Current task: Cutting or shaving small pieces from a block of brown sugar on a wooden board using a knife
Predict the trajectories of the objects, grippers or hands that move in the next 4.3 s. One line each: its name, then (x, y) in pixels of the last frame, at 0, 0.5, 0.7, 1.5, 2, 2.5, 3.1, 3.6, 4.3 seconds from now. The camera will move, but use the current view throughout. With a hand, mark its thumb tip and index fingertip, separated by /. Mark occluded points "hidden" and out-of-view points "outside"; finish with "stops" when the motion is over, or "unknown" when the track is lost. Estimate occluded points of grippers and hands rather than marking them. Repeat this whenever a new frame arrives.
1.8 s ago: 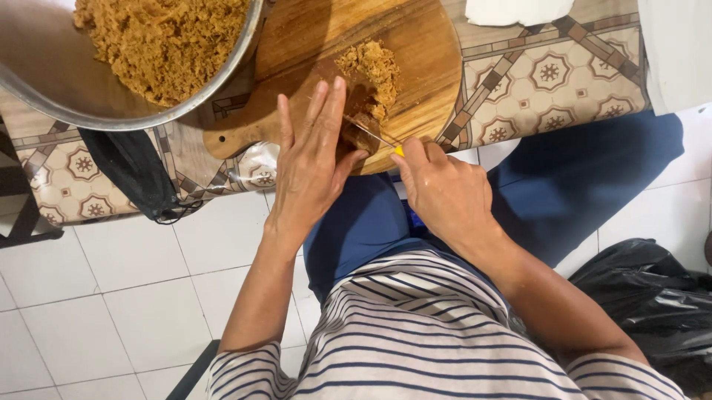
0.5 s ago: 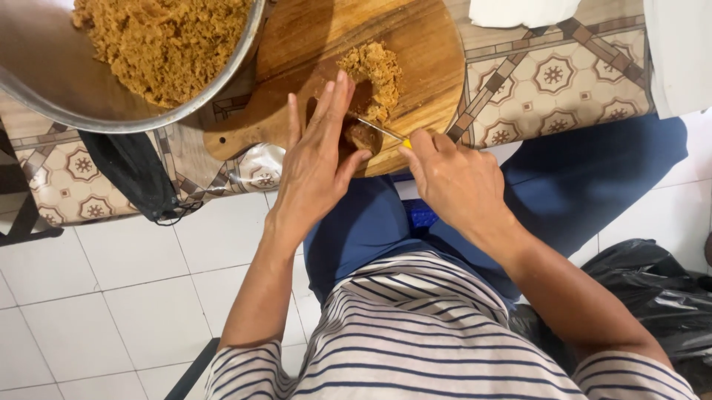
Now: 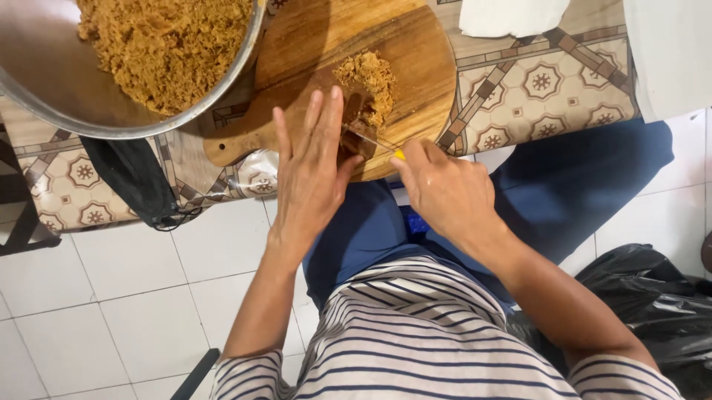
left hand: (355, 156)/(336, 99) (359, 158)/(342, 86) (362, 154)/(339, 93) (358, 152)/(329, 96) (362, 155)/(333, 82) (351, 157)/(332, 99) (363, 152)/(324, 93) (365, 153)/(334, 81) (362, 149)/(330, 85)
right hand: (392, 161)/(422, 163) (399, 149)/(426, 153) (397, 154)/(424, 156) (394, 151)/(424, 152) (395, 146)/(423, 144) (390, 156)/(418, 155) (384, 154)/(417, 156) (395, 147)/(421, 147) (386, 150)/(415, 150)

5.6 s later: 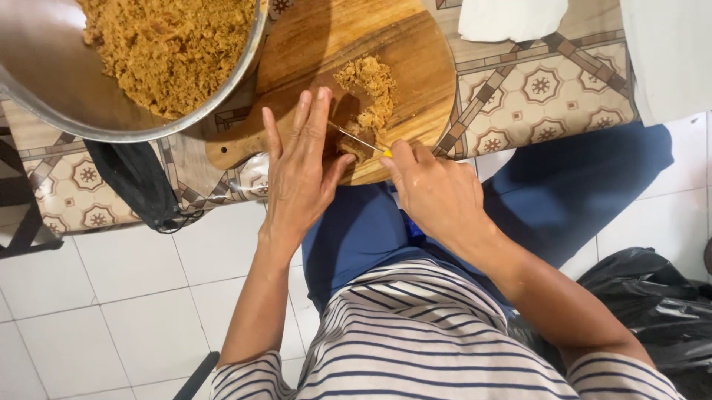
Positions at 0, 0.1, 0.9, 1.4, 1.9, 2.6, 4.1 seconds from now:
left hand: (356, 153)/(322, 97) (357, 153)/(326, 99) (364, 153)/(336, 92) (358, 154)/(342, 89) (357, 151)/(328, 99) (350, 152)/(330, 98) (358, 163)/(335, 94)

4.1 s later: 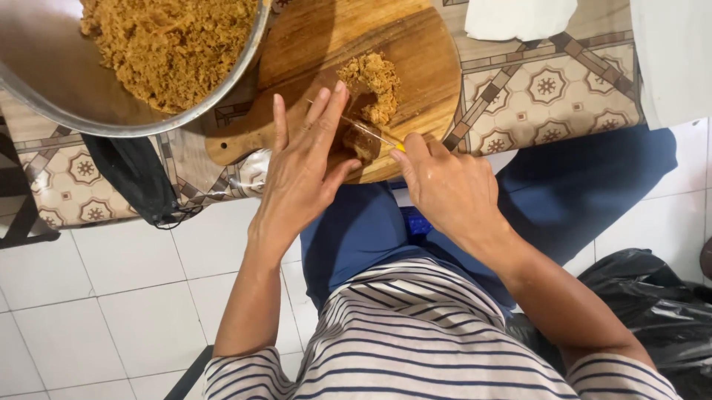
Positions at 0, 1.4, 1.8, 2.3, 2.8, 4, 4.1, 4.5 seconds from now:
left hand: (361, 162)/(339, 92) (364, 171)/(347, 83) (358, 161)/(338, 92) (358, 158)/(342, 92) (372, 167)/(350, 84) (358, 156)/(333, 90) (359, 159)/(330, 97) (364, 154)/(327, 81)

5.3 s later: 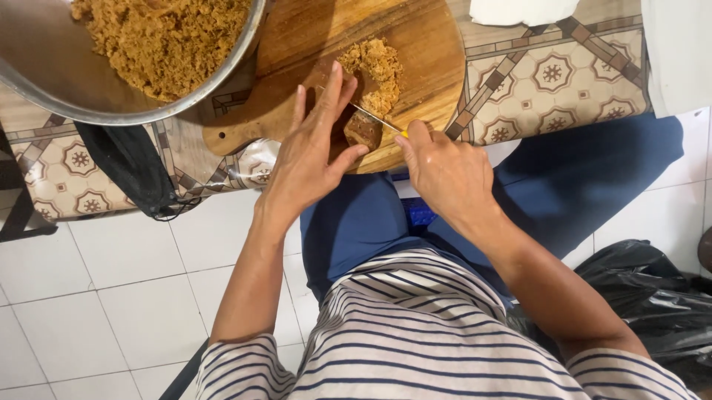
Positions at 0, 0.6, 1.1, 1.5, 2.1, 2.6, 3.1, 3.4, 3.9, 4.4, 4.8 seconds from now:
left hand: (374, 147)/(334, 67) (357, 147)/(329, 79) (360, 146)/(337, 67) (357, 144)/(333, 89) (362, 149)/(329, 72) (358, 151)/(329, 85) (356, 147)/(335, 71) (354, 140)/(332, 83) (360, 146)/(336, 69) (355, 143)/(340, 83) (360, 144)/(341, 87)
right hand: (396, 141)/(423, 143) (387, 147)/(417, 151) (397, 142)/(425, 145) (388, 144)/(422, 151) (393, 140)/(424, 142) (391, 146)/(424, 149) (398, 141)/(427, 144) (391, 145)/(423, 148) (395, 142)/(425, 144) (405, 145)/(430, 142) (406, 154)/(426, 156)

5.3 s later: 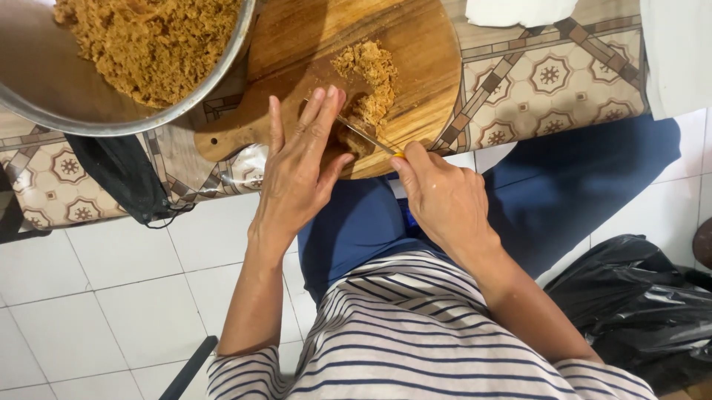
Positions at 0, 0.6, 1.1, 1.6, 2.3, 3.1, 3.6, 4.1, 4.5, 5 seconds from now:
left hand: (351, 148)/(331, 96) (354, 160)/(334, 76) (350, 154)/(331, 86) (349, 152)/(336, 78) (355, 151)/(329, 80) (350, 153)/(318, 80) (346, 152)/(330, 83) (343, 154)/(311, 86) (345, 151)/(318, 69) (346, 159)/(312, 83)

